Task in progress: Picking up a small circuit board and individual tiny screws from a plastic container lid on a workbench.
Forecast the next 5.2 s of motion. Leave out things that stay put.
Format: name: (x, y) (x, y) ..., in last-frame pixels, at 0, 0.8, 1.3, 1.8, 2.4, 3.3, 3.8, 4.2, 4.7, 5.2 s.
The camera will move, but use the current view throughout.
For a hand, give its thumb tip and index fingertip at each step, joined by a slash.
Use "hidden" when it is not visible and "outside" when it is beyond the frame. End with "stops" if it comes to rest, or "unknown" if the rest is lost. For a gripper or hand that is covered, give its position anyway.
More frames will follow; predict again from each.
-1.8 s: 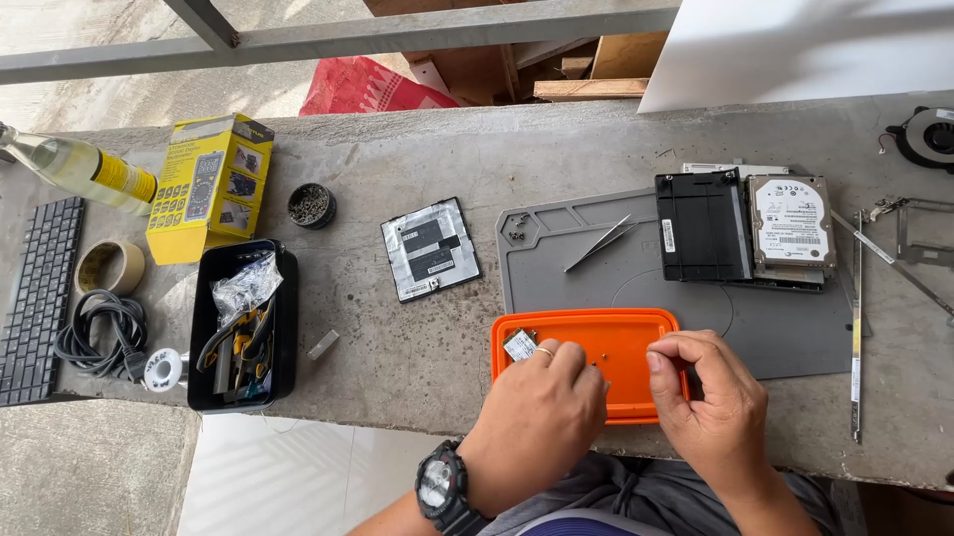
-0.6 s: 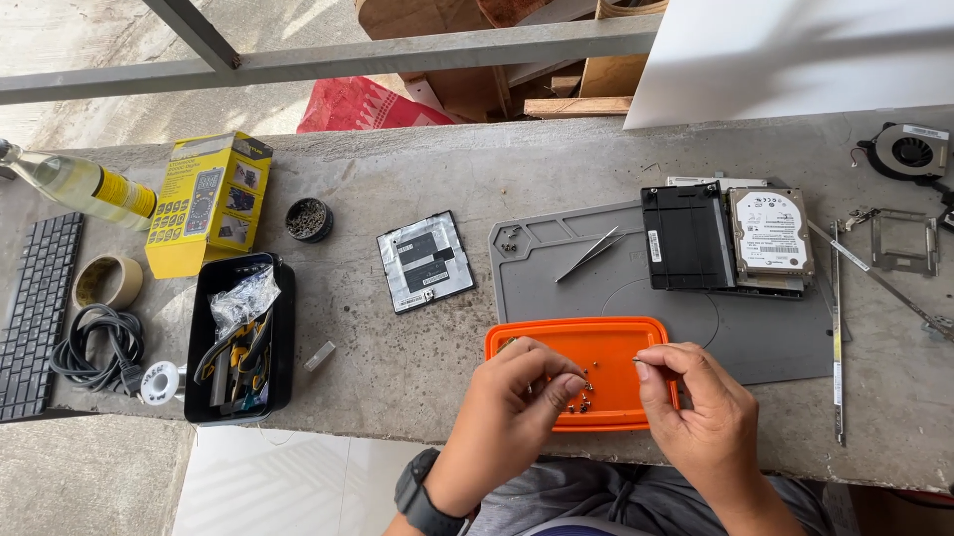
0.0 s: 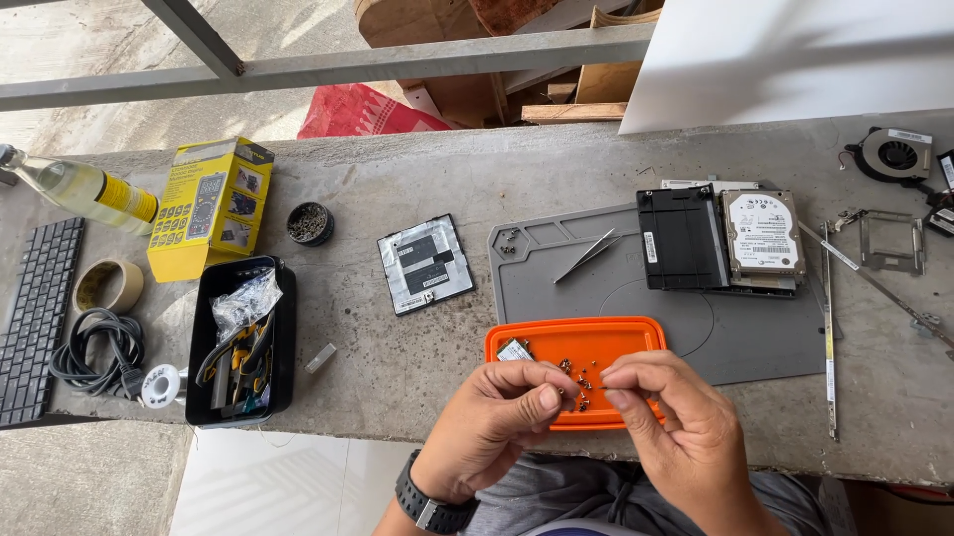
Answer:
tiny metal screw: hidden hidden hidden hidden hidden (580, 386) (583, 394) (585, 394) (592, 394) (599, 398)
left hand: (557, 394)/(571, 387) (549, 357)/(556, 344) (520, 397)/(524, 396) (529, 406)/(531, 410) (537, 406)/(529, 421) (564, 387)/(561, 404) (573, 382)/(578, 399) (575, 383)/(585, 399) (581, 385)/(589, 396) (593, 393)/(600, 400)
right hand: (614, 393)/(607, 386) (632, 375)/(632, 367) (627, 379)/(628, 370) (625, 377)/(625, 369) (625, 378)/(626, 374) (605, 401)/(598, 400) (601, 398)/(596, 395) (601, 398)/(595, 398) (605, 395)/(600, 392) (612, 394)/(616, 402)

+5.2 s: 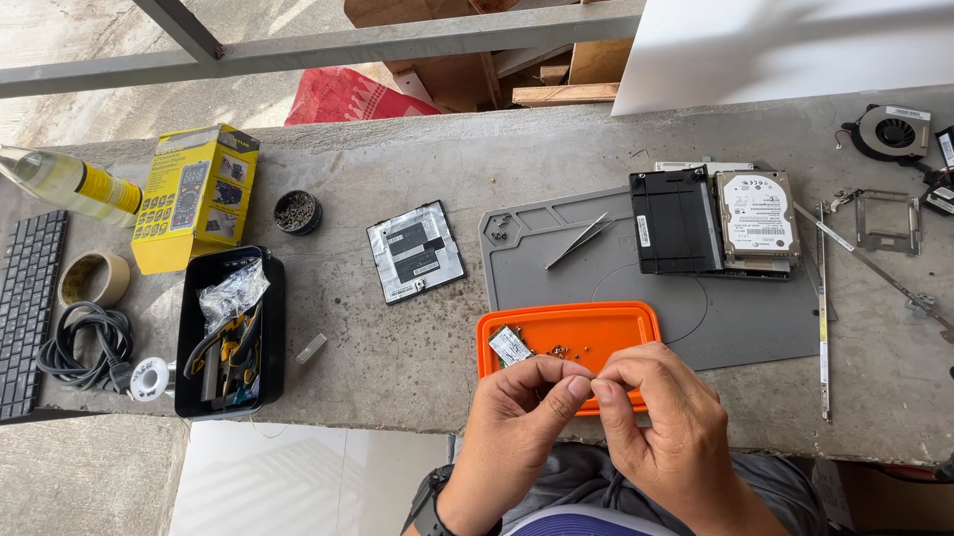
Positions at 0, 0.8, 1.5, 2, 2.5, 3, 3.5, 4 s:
tiny metal screw: (592, 383) (591, 390) (590, 377) (598, 336) (610, 352) (495, 217) hidden hidden
left hand: (586, 379)/(594, 386) (584, 384)/(586, 393) (582, 373)/(581, 382) (589, 334)/(597, 340) (602, 351)/(605, 361) (490, 217)/(490, 216) (500, 299)/(495, 301) (530, 383)/(534, 384)
right hand: (604, 379)/(609, 387) (607, 387)/(603, 394) (603, 376)/(604, 389) (630, 359)/(629, 338) (627, 347)/(622, 369) (606, 355)/(609, 375) (600, 364)/(592, 357) (592, 387)/(590, 376)

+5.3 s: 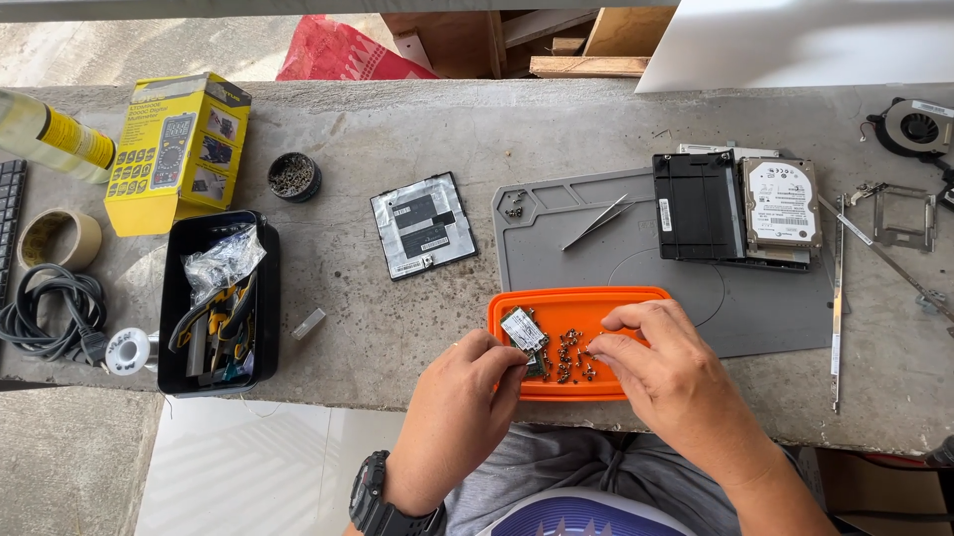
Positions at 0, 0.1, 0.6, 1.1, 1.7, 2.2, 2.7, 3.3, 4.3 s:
left hand: (517, 368)/(520, 368) (518, 370)/(522, 368) (527, 371)/(530, 370) (530, 368)/(531, 369) (519, 360)/(530, 341) (520, 355)/(533, 340) (521, 351)/(520, 346) (531, 334)/(523, 350) (509, 340)/(513, 364)
right hand: (599, 355)/(595, 344) (603, 354)/(597, 344) (603, 356)/(599, 345) (612, 350)/(604, 341) (619, 341)/(601, 333) (619, 340)/(602, 330) (618, 340)/(602, 330) (618, 338)/(604, 331) (556, 346)/(563, 353)

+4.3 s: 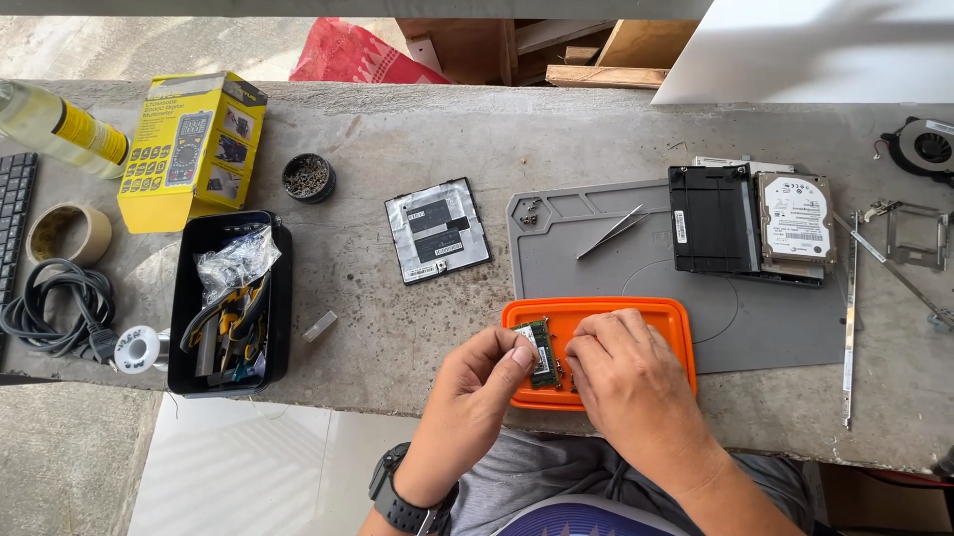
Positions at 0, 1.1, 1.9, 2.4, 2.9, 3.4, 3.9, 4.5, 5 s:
tiny metal screw: hidden (600, 350) (622, 353) (624, 354) (635, 357) (639, 362) stops
left hand: (527, 347)/(530, 372) (589, 347)/(585, 370) (609, 348)/(612, 368) (615, 351)/(619, 361) (625, 359)/(629, 370) (623, 356)/(629, 379) (628, 360)/(629, 379) (630, 362)/(632, 378) (636, 365)/(631, 382)
right hand: (571, 355)/(578, 362) (616, 356)/(615, 358) (635, 354)/(637, 360) (640, 356)/(639, 363) (653, 352)/(647, 371) (664, 357)/(652, 369) (663, 358)/(652, 372) (665, 356)/(656, 374) (663, 356)/(658, 377)

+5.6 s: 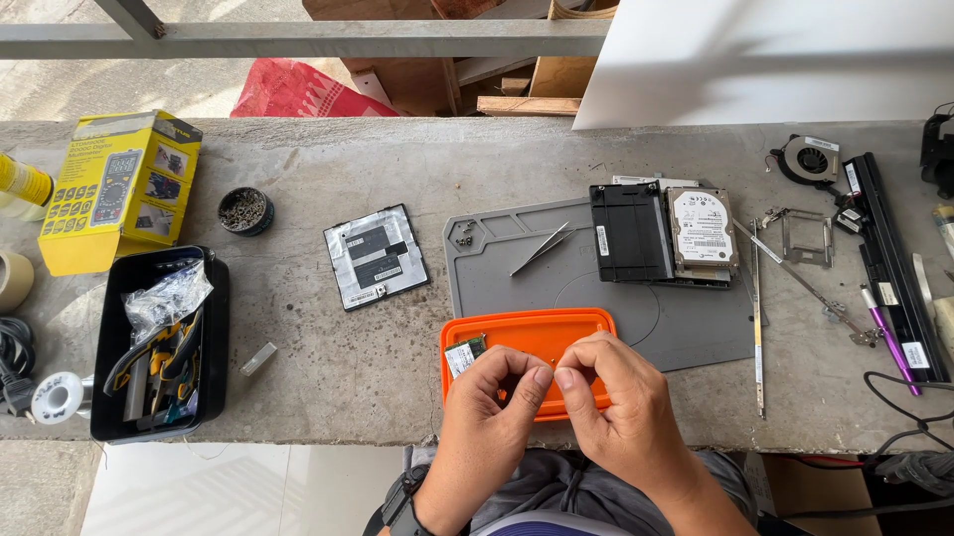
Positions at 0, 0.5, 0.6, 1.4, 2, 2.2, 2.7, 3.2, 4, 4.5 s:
tiny metal screw: (553, 371) (551, 364) (551, 364) (484, 277) hidden hidden hidden hidden hidden hidden
left hand: (544, 370)/(545, 387) (544, 362)/(544, 382) (544, 361)/(527, 403) (483, 285)/(484, 291) (460, 270)/(459, 266) (472, 350)/(471, 343) (476, 368)/(479, 361) (508, 374)/(506, 373) (536, 373)/(535, 381) (524, 371)/(525, 384)
right hand: (566, 367)/(568, 381) (568, 362)/(570, 379) (565, 361)/(567, 378) (565, 342)/(563, 357) (545, 364)/(543, 361) (529, 361)/(525, 356) (528, 354)/(534, 358) (539, 358)/(546, 365) (562, 366)/(558, 370) (550, 379)/(544, 373)

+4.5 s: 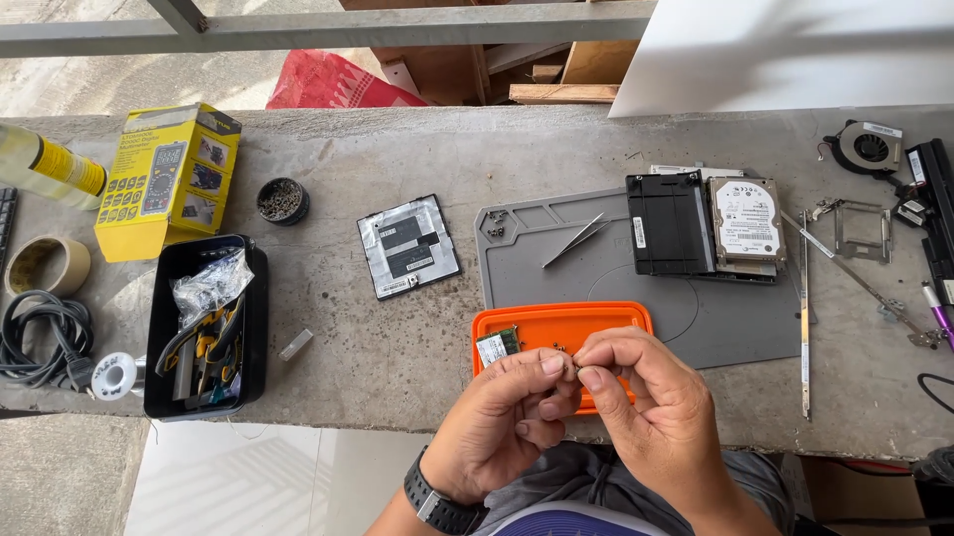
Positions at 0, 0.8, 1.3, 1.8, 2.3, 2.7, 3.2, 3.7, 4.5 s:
tiny metal screw: (574, 365) (579, 368) (576, 367) (576, 371) (580, 374) (580, 374) (573, 368) (487, 226) hidden
left hand: (560, 363)/(561, 377) (569, 368)/(576, 377) (566, 365)/(575, 378) (571, 365)/(576, 379) (573, 371)/(573, 385) (576, 375)/(574, 388) (564, 366)/(568, 378) (487, 231)/(485, 235) (495, 334)/(496, 334)
right hand: (590, 373)/(583, 367) (593, 367)/(589, 369) (590, 370)/(587, 369) (588, 371)/(589, 376) (590, 370)/(594, 385) (590, 370)/(590, 392) (584, 368)/(587, 374) (584, 346)/(603, 358) (569, 371)/(567, 367)

